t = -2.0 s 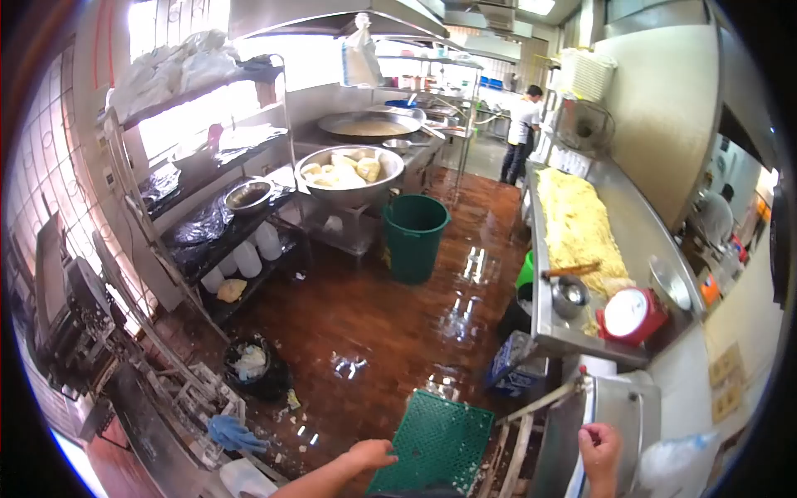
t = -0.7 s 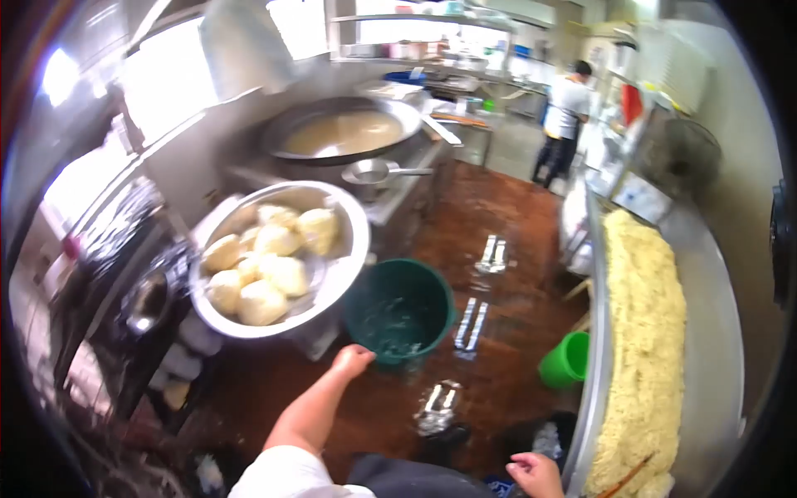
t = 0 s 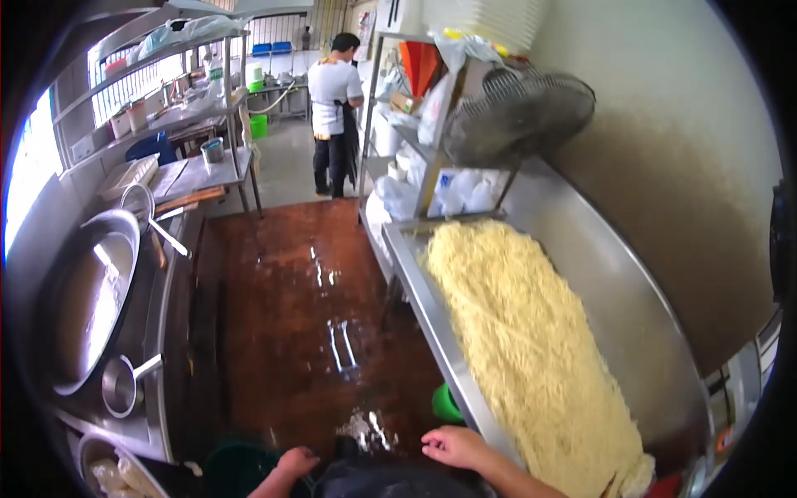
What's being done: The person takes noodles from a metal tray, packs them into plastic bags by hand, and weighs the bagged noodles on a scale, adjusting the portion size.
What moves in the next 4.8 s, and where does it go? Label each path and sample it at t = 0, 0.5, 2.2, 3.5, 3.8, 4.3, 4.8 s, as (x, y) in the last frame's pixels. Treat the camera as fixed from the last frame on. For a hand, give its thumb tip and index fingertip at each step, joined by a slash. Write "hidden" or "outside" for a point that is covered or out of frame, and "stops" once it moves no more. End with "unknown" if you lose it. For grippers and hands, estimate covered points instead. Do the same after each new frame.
clear plastic bag: hidden hidden (401, 75) (445, 254) (411, 256) (418, 262) (438, 262)
large handful of yellow noodles: hidden hidden hidden hidden hidden (481, 245) (528, 263)
left hand: (318, 462)/(313, 460) (384, 231)/(384, 234) (365, 61)/(379, 55) (430, 214)/(431, 217) (396, 230)/(394, 231) (405, 236)/(404, 237) (426, 232)/(425, 235)
right hand: (426, 452)/(427, 442) (457, 331)/(453, 329) (424, 232)/(431, 237) (505, 295)/(515, 293) (457, 258)/(465, 237) (497, 243)/(503, 241) (528, 275)/(541, 269)

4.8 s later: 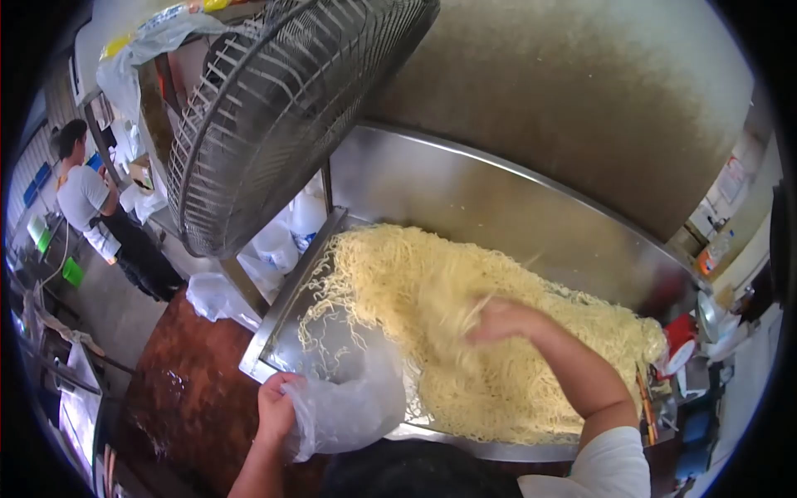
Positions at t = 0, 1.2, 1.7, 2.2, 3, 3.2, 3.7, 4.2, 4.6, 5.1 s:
clear plastic bag: (349, 408) (359, 412) (340, 429) (344, 390) (525, 297) (472, 323) (383, 375) stops
large handful of yellow noodles: (448, 311) (565, 190) (438, 289) (562, 267) (493, 364) (457, 340) (380, 372) stops
left hand: (301, 384)/(302, 386) (329, 390)/(334, 381) (308, 410)/(311, 409) (305, 357)/(310, 356) (483, 307)/(483, 292) (446, 375)/(445, 352) (378, 382)/(382, 383) (395, 393)/(398, 393) (399, 392)/(402, 391) (396, 398)/(399, 396)
right hand: (463, 335)/(467, 302) (582, 161)/(571, 156) (450, 299)/(459, 275) (589, 254)/(581, 243) (508, 339)/(494, 325) (459, 327)/(445, 321) (468, 287)/(467, 288) (469, 290)/(471, 290) (472, 273)/(473, 279) (500, 282)/(501, 283)

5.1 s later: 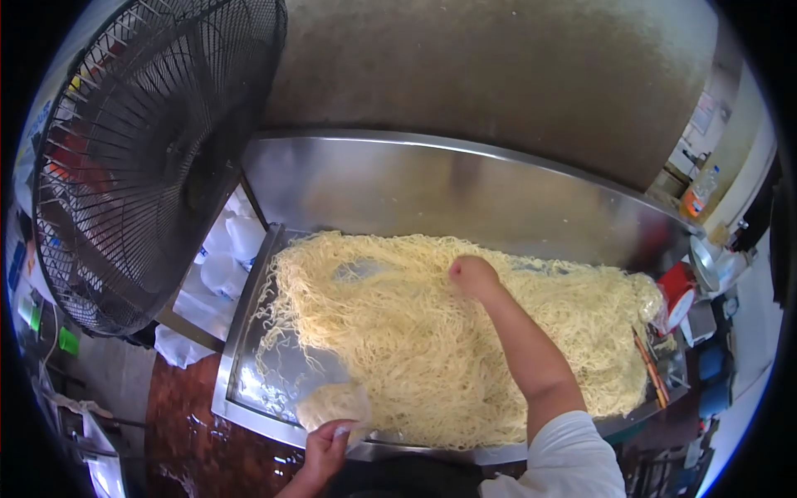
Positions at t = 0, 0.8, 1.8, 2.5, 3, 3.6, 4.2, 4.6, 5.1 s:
clear plastic bag: (334, 410) (337, 403) (322, 420) (367, 451) (364, 463) (365, 440) (303, 414) (319, 412) (339, 426)
large handful of yellow noodles: (333, 407) (336, 401) (354, 400) (308, 413) (263, 407) (365, 411) (319, 414) (334, 414) (354, 410)
left hand: (349, 428)/(354, 425) (349, 417)/(354, 417) (250, 409)/(258, 404) (294, 441)/(281, 389) (226, 424)/(192, 356) (341, 418)/(346, 386) (255, 383)/(257, 373) (274, 412)/(281, 388) (355, 403)/(350, 397)
right hand: (453, 274)/(455, 274) (474, 370)/(476, 362) (400, 399)/(395, 382) (383, 423)/(377, 380) (518, 382)/(521, 366) (391, 415)/(384, 394) (337, 407)/(326, 386) (377, 421)/(372, 406) (370, 395)/(371, 385)

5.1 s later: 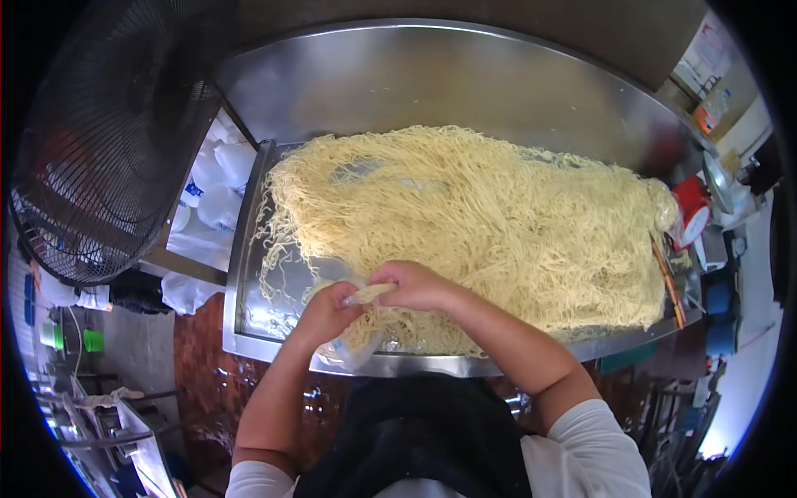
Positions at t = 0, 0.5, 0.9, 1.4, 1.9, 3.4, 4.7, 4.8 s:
clear plastic bag: (349, 339) (357, 335) (354, 337) (343, 309) (369, 320) (344, 358) stops
large handful of yellow noodles: (364, 317) (371, 316) (369, 318) (343, 309) (386, 317) (356, 346) (349, 338) (348, 337)
left hand: (364, 309)/(357, 303) (361, 299)/(355, 295) (360, 307)/(354, 291) (406, 351)/(408, 311) (351, 314)/(345, 286) (303, 373)/(296, 335) (319, 363)/(316, 347) (311, 371)/(313, 355)
right hand: (379, 297)/(379, 285) (402, 332)/(410, 329) (411, 336)/(422, 342) (512, 315)/(509, 301) (712, 231)/(705, 231) (404, 327)/(397, 316) (412, 326)/(401, 284) (385, 339)/(382, 308)

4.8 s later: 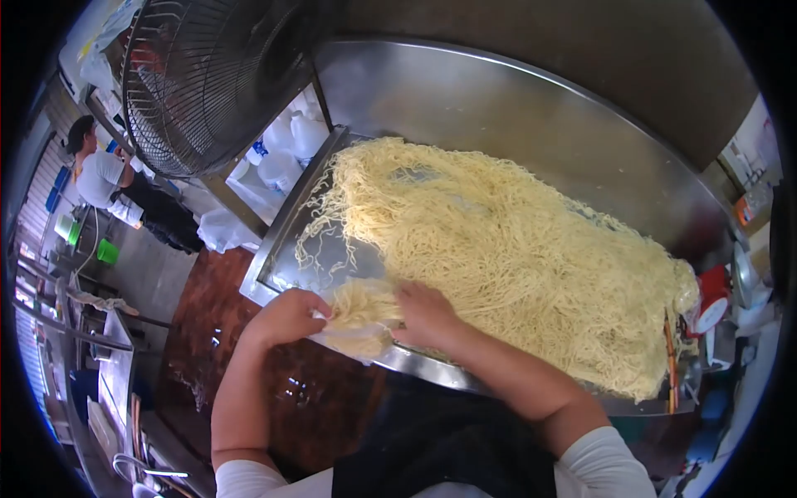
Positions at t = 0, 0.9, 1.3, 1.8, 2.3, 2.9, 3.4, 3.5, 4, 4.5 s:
clear plastic bag: (356, 324) (355, 314) (367, 328) (420, 338) (578, 397) (728, 334) (757, 273) (750, 276) stops
large handful of yellow noodles: (364, 309) (352, 311) (365, 340) (431, 331) (591, 391) (716, 343) (748, 277) stops
left hand: (319, 325)/(326, 313) (318, 320)/(324, 309) (347, 299)/(359, 276) (466, 295)/(478, 289) (643, 396)/(644, 385) unknown
right hand: (396, 322)/(402, 295) (506, 252)/(513, 249) (346, 315)/(349, 315) (472, 350)/(467, 320) (651, 378)/(649, 376) unknown

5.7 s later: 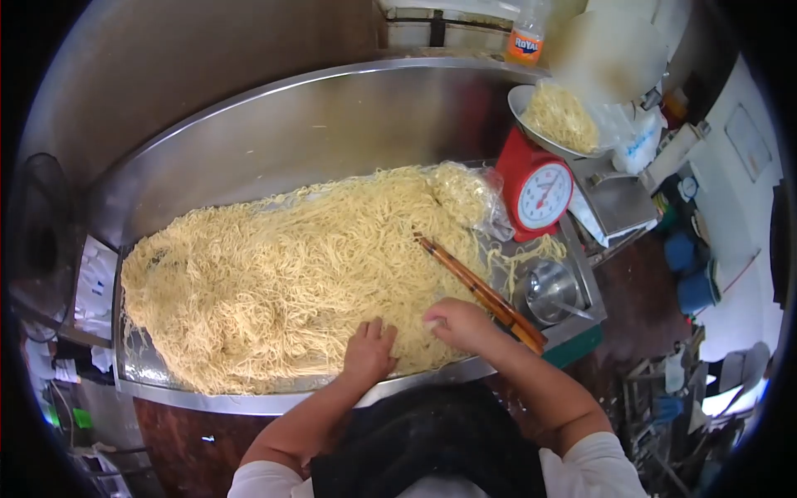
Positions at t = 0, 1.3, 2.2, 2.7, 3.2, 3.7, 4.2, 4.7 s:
small bunch of noodle strands: hidden (196, 207) (330, 251) (419, 218) (486, 128) (452, 73) (476, 191) (472, 263)
left hand: (397, 359)/(392, 333) (196, 204)/(185, 204) (326, 232)/(325, 236) (321, 284)/(323, 305) (235, 317)/(227, 327) (276, 269)/(263, 249) (369, 273)/(358, 277) (283, 256)/(273, 260)
right hand: (435, 333)/(430, 324) (453, 306)/(454, 289) (350, 232)/(331, 239) (417, 178)/(425, 196) (465, 68)/(483, 100) (381, 86)/(405, 111) (460, 225)/(457, 208) (472, 296)/(470, 277)

